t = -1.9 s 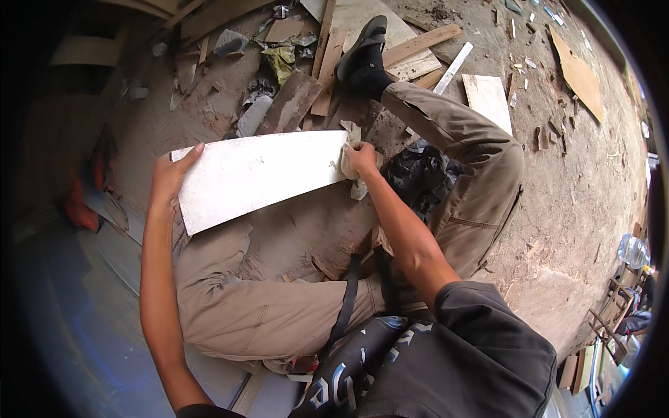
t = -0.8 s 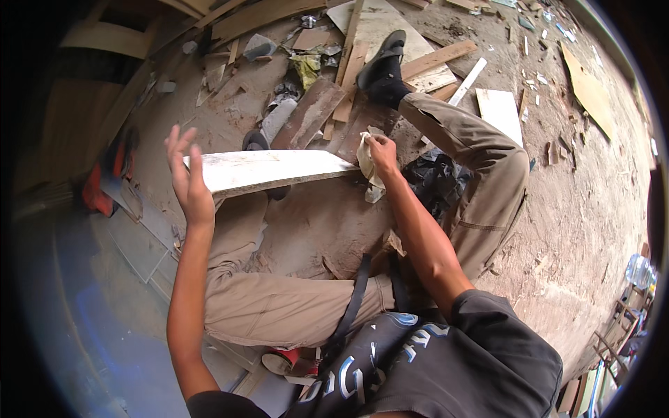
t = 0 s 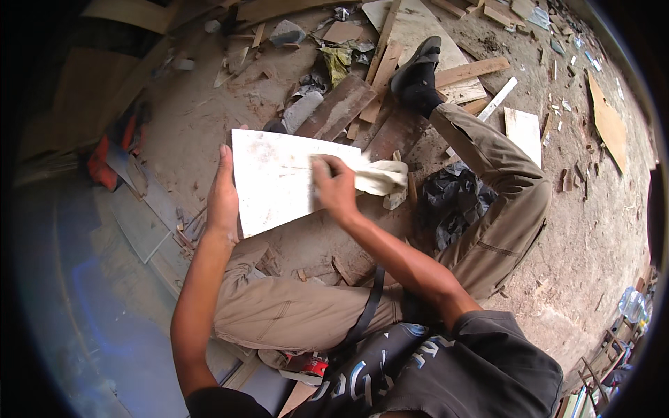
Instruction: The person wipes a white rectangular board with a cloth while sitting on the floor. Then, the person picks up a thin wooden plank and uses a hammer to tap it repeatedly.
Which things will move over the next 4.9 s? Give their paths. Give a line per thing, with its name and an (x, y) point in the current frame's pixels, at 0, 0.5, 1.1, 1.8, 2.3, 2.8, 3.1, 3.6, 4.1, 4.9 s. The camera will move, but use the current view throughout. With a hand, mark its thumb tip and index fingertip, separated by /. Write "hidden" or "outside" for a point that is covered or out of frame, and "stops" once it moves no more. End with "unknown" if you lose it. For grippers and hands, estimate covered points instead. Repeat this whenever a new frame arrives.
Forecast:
white rectangular board: (293, 178) (283, 179) (287, 176) (291, 166) (293, 159) (289, 159) (290, 159) (290, 160) (282, 159) (282, 160)
crumpled off-white cloth: (382, 179) (368, 177) (367, 168) (384, 174) (383, 176) (384, 176) (383, 174) (383, 171) (378, 168) (384, 171)
left hand: (223, 140)/(254, 128) (216, 149)/(244, 133) (223, 143)/(251, 129) (225, 131)/(256, 120) (221, 118)/(255, 111) (218, 120)/(251, 112) (218, 121)/(251, 113) (221, 125)/(253, 116) (205, 124)/(234, 121) (201, 124)/(218, 132)
right hand: (315, 165)/(314, 163) (312, 166)/(315, 163) (317, 167)/(318, 163) (346, 151)/(350, 151) (359, 160)/(362, 160) (347, 165)/(348, 158) (350, 172)/(351, 152) (351, 175)/(349, 147) (373, 167)/(377, 167) (367, 182)/(367, 182)

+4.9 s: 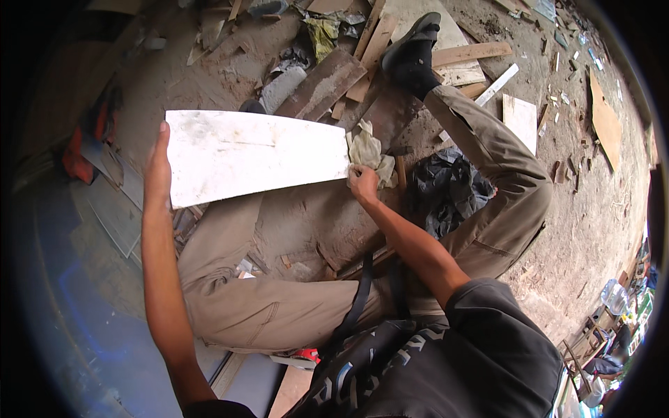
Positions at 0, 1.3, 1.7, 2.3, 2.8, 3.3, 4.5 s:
white rectangular board: (257, 153) (254, 153) (254, 156) (253, 153) (256, 149) (243, 153) (233, 149)
crumpled off-white cloth: (369, 154) (369, 154) (368, 155) (369, 156) (373, 153) (352, 156) (345, 169)
left hand: (164, 123)/(185, 126) (163, 124)/(184, 126) (164, 121)/(186, 122) (163, 121)/(183, 121) (166, 117)/(185, 117) (164, 127)/(183, 128) (177, 109)/(198, 112)
right hand: (350, 166)/(351, 165) (339, 160)/(340, 158) (341, 163)/(341, 161) (344, 165)/(343, 160) (343, 157)/(343, 155) (303, 150)/(299, 143) (291, 170)/(292, 166)

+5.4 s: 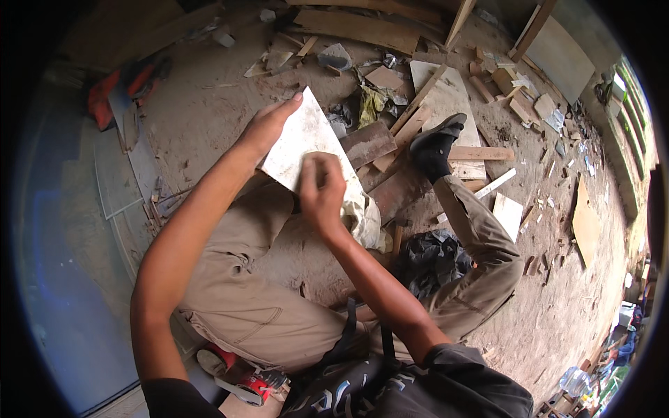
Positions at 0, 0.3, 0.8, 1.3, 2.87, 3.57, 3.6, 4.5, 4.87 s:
white rectangular board: (305, 144) (307, 134) (316, 133) (304, 168) (272, 162) (281, 144) (285, 141) (275, 163) (229, 193)
crumpled off-white cloth: (363, 217) (363, 224) (352, 213) (339, 135) (365, 207) (350, 271) (350, 271) hidden hidden
left hand: (297, 95)/(307, 111) (304, 94)/(317, 108) (286, 85)/(316, 107) (282, 89)/(317, 118) (184, 118)/(196, 122) (148, 189)/(158, 172) (147, 186)/(155, 172) (233, 212)/(246, 186) (223, 220)/(232, 214)
right hand: (306, 160)/(308, 157) (302, 157)/(306, 151) (295, 155)/(300, 147) (344, 135)/(342, 121) (367, 196)/(361, 209) (357, 157)/(360, 136) (361, 153)/(364, 131) (307, 59)/(302, 72) (260, 122)/(277, 129)

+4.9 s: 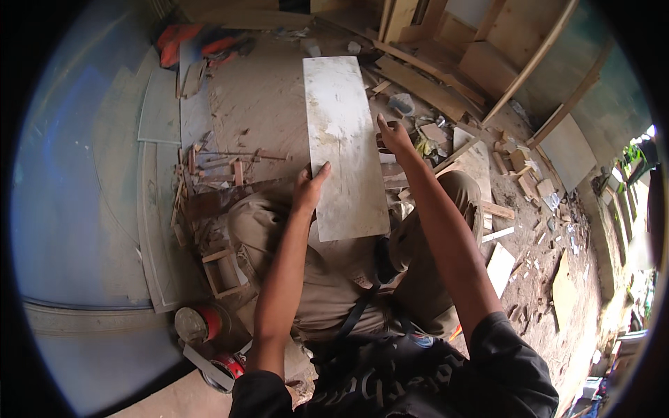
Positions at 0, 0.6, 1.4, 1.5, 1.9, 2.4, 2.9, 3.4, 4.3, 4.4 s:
white rectangular board: (343, 146) (357, 119) (457, 168) (460, 169) (476, 164) (486, 157) (456, 68) (369, 103) (390, 98) (387, 98)
thin white wooden strip: (495, 235) (495, 235) (488, 238) (486, 240) (483, 241) (522, 206) (546, 81) (390, 71) (421, 86) (415, 84)
left hand: (328, 163)/(330, 166) (346, 128)/(340, 129) (448, 164)/(441, 162) (451, 164)/(445, 162) (465, 168)/(459, 164) (470, 164)/(467, 157) (445, 93)/(434, 77) (371, 142)/(364, 117) (388, 150)/(385, 119) (386, 149)/(384, 119)
right hand: (377, 114)/(377, 128) (447, 105)/(436, 111) (451, 239)/(461, 252) (449, 243)/(458, 252) (444, 246)/(453, 254) (515, 218)/(510, 220) (516, 128)/(516, 128) (400, 145)/(409, 133) (429, 159)/(443, 142) (427, 158)/(442, 141)

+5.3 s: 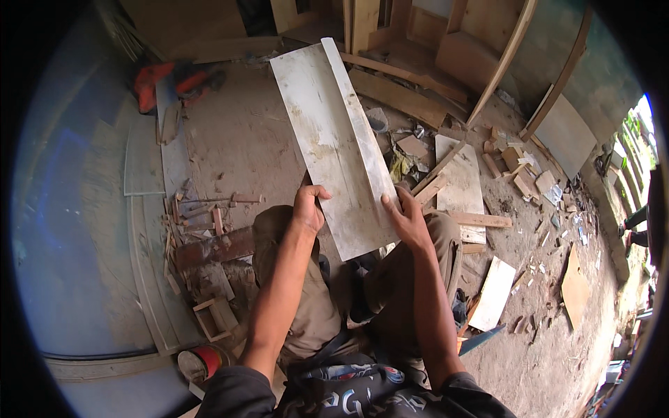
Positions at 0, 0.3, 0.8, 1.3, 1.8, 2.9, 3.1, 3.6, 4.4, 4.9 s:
white rectangular board: (332, 148) (331, 148) (333, 150) (334, 150) (335, 149) (337, 155) (362, 154) (491, 139) (454, 266) (455, 268)
thin white wooden strip: (361, 123) (357, 122) (358, 122) (365, 122) (366, 123) (368, 127) (395, 137) (528, 148) (474, 266) (476, 266)
left hand: (325, 193)/(333, 165) (325, 194)/(332, 163) (330, 197)/(332, 162) (330, 198)/(333, 162) (329, 198)/(331, 162) (320, 177)/(329, 164) (335, 169)/(338, 168) (341, 175)/(342, 188) (389, 187)/(392, 189) (436, 190)/(437, 187)
right hand: (381, 198)/(387, 188) (374, 206)/(391, 177) (383, 198)/(393, 176) (380, 197)/(395, 176) (381, 198)/(394, 179) (369, 201)/(372, 203) (379, 194)/(379, 201) (496, 176)/(489, 180) (455, 289)/(472, 294) (431, 259)/(440, 253)

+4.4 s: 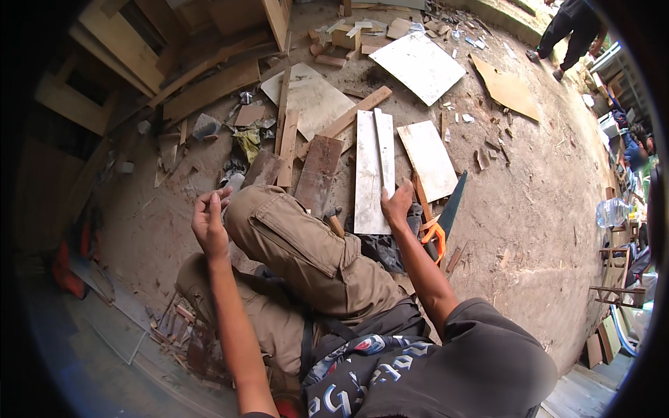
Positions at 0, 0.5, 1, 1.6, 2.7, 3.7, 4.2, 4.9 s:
white rectangular board: (369, 170) (371, 172) (371, 172) (371, 172) (371, 172) (371, 172) (380, 164) (384, 132)
light brown wooden plank: (351, 115) (351, 115) (322, 111) (284, 49) (162, 111) (155, 207) (149, 216) (139, 217)
left hand: (214, 195)/(221, 190) (241, 159)/(244, 154) (184, 189)/(184, 185) (172, 192)/(173, 185) (186, 117)/(161, 100) (149, 195)/(131, 187) (147, 224)/(136, 198) (135, 194)/(142, 186)
right hand: (385, 190)/(405, 179) (340, 186)/(344, 174) (344, 133)/(337, 128) (309, 60)/(307, 42) (199, 126)/(191, 105) (350, 192)/(376, 181) (357, 186)/(397, 172) (375, 138)/(387, 132)

